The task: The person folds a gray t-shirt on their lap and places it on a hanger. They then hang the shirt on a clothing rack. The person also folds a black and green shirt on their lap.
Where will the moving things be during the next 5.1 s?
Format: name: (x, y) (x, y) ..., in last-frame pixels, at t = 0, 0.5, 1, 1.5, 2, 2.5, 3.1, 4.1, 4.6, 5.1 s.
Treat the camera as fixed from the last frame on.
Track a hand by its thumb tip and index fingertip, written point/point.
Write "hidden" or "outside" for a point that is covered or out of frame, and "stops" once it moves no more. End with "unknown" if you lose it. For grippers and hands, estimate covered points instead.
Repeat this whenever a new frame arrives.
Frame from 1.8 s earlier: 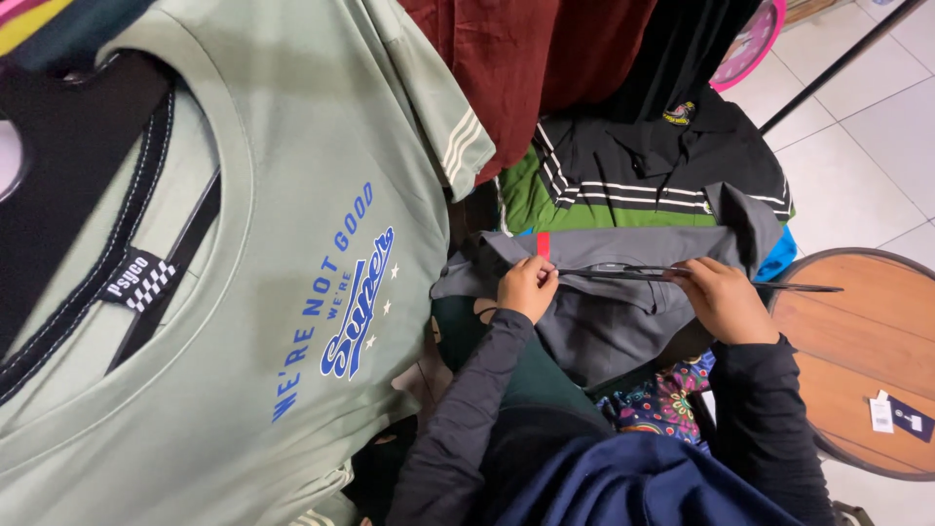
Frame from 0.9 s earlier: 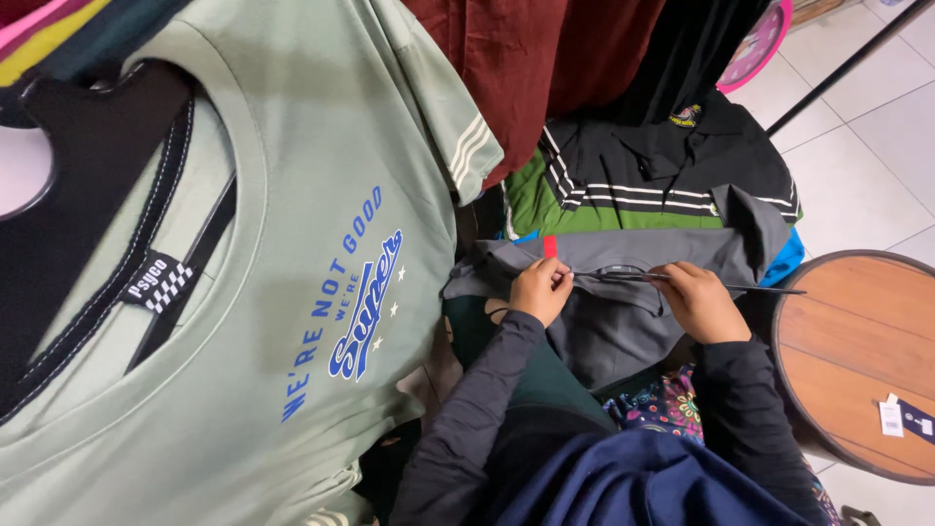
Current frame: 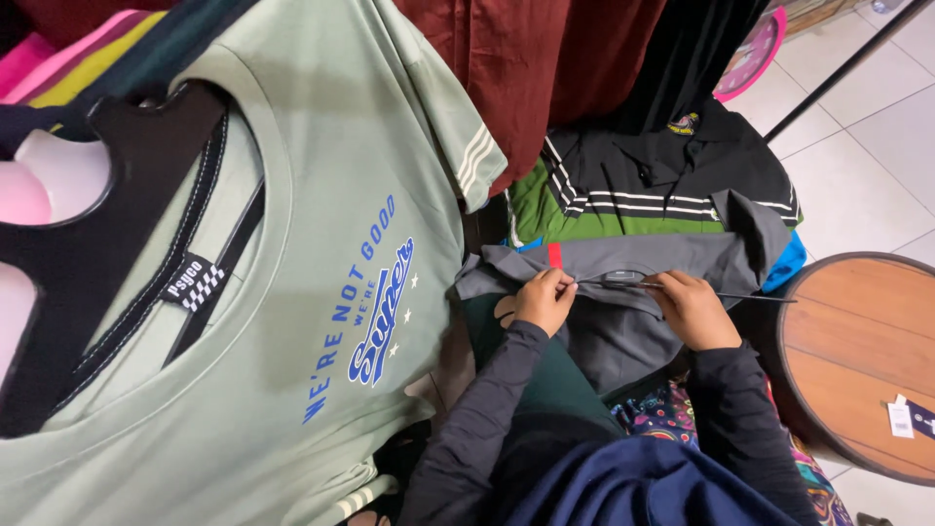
gray t-shirt: (628, 301) (638, 295) (642, 297) (644, 296) (648, 301) (647, 304) stops
black plastic hanger: (631, 282) (634, 279) (635, 283) (635, 282) (634, 285) (629, 283) (609, 279) stops
left hand: (574, 290)/(569, 287) (574, 287)/(570, 283) (580, 287)/(576, 284) (581, 290)/(578, 286) (584, 288)/(582, 285) (586, 282)/(585, 277) (598, 286)/(594, 281) (595, 289)/(599, 282) (573, 281)/(572, 271) (575, 282)/(580, 273)
right hand: (649, 291)/(647, 286) (649, 289)/(647, 283) (642, 293)/(641, 289) (643, 292)/(642, 287) (638, 294)/(638, 287) (633, 292)/(634, 284) (609, 283)/(614, 280) (606, 285)/(614, 280) (606, 283)/(621, 281) (616, 279)/(625, 273)

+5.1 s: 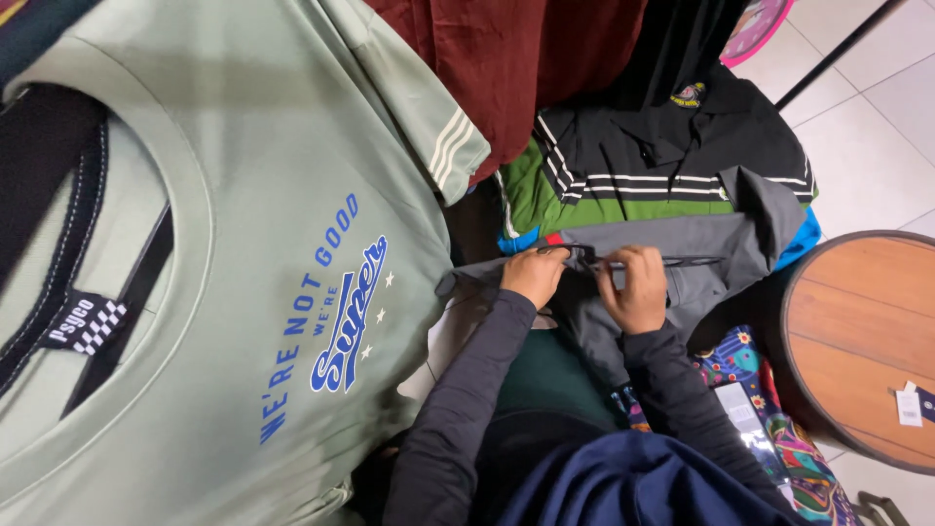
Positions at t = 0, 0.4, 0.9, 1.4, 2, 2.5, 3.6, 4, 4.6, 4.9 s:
gray t-shirt: (625, 283) (626, 281) (652, 280) (629, 280) (635, 284) (638, 285) (632, 292) stops
left hand: (559, 264)/(565, 254) (561, 265)/(566, 254) (552, 264)/(564, 250) (541, 260)/(551, 242) (531, 269)/(546, 252) (541, 271)/(557, 257) (554, 275)/(567, 260) (550, 277)/(565, 261) (537, 276)/(547, 256) (532, 266)/(540, 255)
right hand: (598, 262)/(606, 256) (590, 264)/(599, 266) (592, 266)/(599, 263) (650, 286)/(653, 260) (705, 243)/(702, 230) (682, 233)/(678, 220) (629, 258)/(637, 241) (626, 264)/(633, 248) (648, 257)/(656, 244) (650, 257)/(656, 243)

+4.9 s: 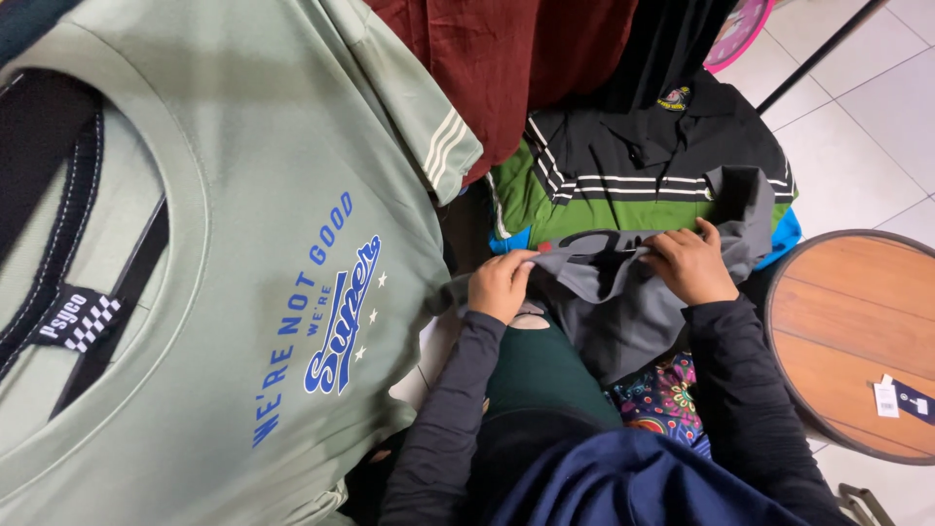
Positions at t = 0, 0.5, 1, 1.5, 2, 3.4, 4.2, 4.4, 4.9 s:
gray t-shirt: (625, 295) (626, 294) (626, 295) (624, 299) (622, 298) (611, 249) (617, 261) stops
black plastic hanger: (596, 259) (603, 250) (608, 246) (609, 239) (616, 236) (667, 136) (678, 158) (673, 170) (669, 170)
left hand: (528, 269)/(535, 258) (514, 286)/(508, 270) (531, 276)/(522, 257) (536, 268)/(519, 261) (530, 255)/(515, 247) (541, 167)/(521, 157) (554, 190)/(524, 181) (548, 198)/(517, 190) (554, 200)/(516, 197)
right hand: (643, 261)/(648, 246) (660, 260)/(664, 245) (663, 258)/(668, 242) (652, 259)/(665, 225) (668, 248)/(689, 226) (705, 164)/(767, 144) (745, 177)/(796, 142) (747, 186)/(796, 168) (759, 189)/(812, 170)

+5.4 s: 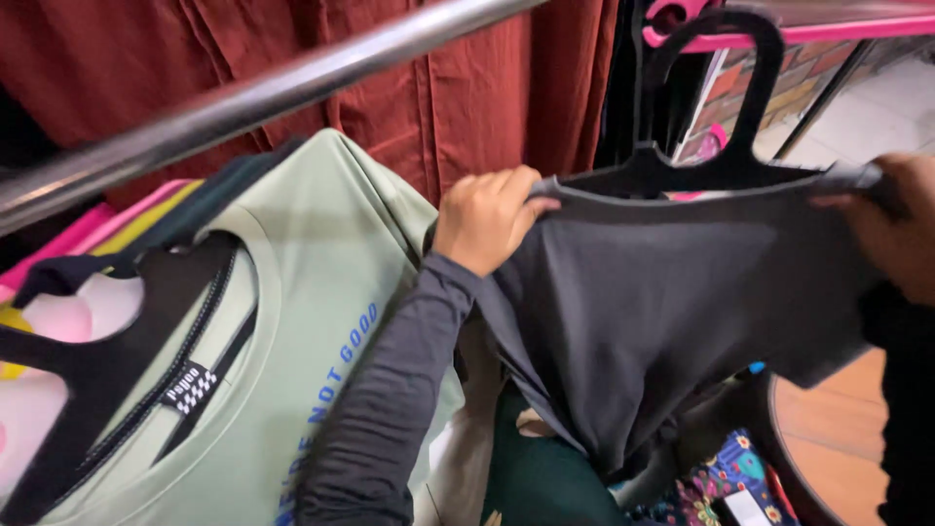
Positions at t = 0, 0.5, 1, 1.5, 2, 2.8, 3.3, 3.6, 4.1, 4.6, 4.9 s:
gray t-shirt: (657, 300) (654, 233) (636, 263) (627, 266) (630, 292) (579, 307) (573, 305) (558, 306) (536, 319) (496, 348) (482, 360)
black plastic hanger: (690, 168) (673, 48) (636, 93) (609, 97) (587, 105) (566, 125) (546, 130) (530, 137) (488, 147) (429, 166) (403, 183)
left hand: (555, 197)/(528, 187) (528, 82)/(491, 73) (511, 111)/(492, 104) (490, 100)/(464, 99) (522, 102)/(501, 53) (772, 381)/(747, 306) (711, 380)/(688, 322) (647, 390)/(621, 344) (554, 449)/(548, 385) (479, 503)/(486, 418) outside/(451, 443)
right hand: (839, 200)/(875, 165) (804, 80)/(858, 52) (783, 140)/(803, 85) (766, 160)/(778, 120) (714, 214)/(746, 180) (559, 55)/(530, 43) (521, 40)/(504, 67) (528, 38)/(511, 87) (497, 50)/(485, 73) (442, 60)/(433, 83) (415, 72)/(415, 118)

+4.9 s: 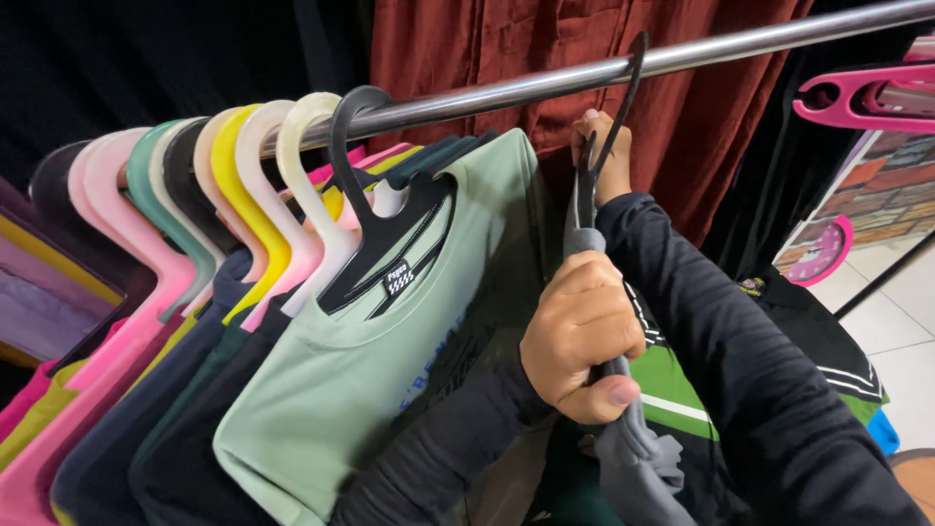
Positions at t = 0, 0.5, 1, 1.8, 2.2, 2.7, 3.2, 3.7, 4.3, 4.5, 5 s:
gray t-shirt: (614, 343) (589, 346) (565, 350) (518, 364) (474, 382) (418, 402) (422, 378) (441, 364) (434, 349) (434, 349) (433, 341)
black plastic hanger: (586, 190) (546, 197) (510, 215) (438, 238) (387, 258) (339, 263) (354, 244) (371, 245) stops
left hand: (643, 397)/(629, 358) (594, 402)/(587, 366) (541, 413)/(537, 380) (436, 451)/(450, 417) (375, 478)/(400, 442) (288, 503)/(304, 480) (328, 424)/(328, 412) (413, 432)/(390, 365) (410, 445)/(411, 396) (437, 485)/(414, 427) (445, 372)/(406, 310)
right hand: (590, 116)/(577, 151) (561, 124)/(554, 160) (537, 139)/(535, 165) (494, 147)/(490, 167) (460, 161)/(462, 170) (417, 168)/(429, 172) (422, 150)/(432, 162) (442, 183)/(447, 149) (416, 310)/(420, 247) (418, 306)/(413, 252) (443, 305)/(431, 261)

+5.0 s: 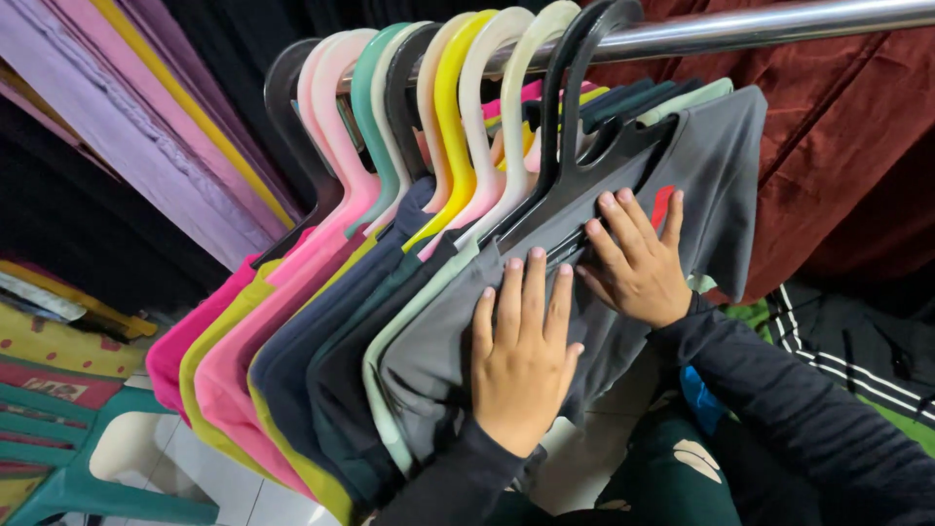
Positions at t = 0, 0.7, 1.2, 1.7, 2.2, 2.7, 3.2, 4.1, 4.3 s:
gray t-shirt: (570, 304) (562, 307) (555, 296) (518, 300) (521, 310) (532, 303) (535, 298) (538, 310) (538, 307)
left hand: (577, 340)/(564, 266) (549, 318)/(541, 264) (530, 347)/(528, 299) (494, 341)/(499, 291) (470, 372)/(475, 332) (472, 382)/(482, 347) (547, 339)/(516, 289) (502, 338)/(469, 304) (498, 340)/(473, 305)
right hand: (580, 266)/(591, 217) (536, 275)/(563, 215) (516, 317)/(526, 272) (509, 297)/(527, 239) (516, 311)/(533, 264) (516, 337)/(514, 302) (501, 325)/(504, 273) (571, 265)/(617, 190) (572, 272)/(618, 201)

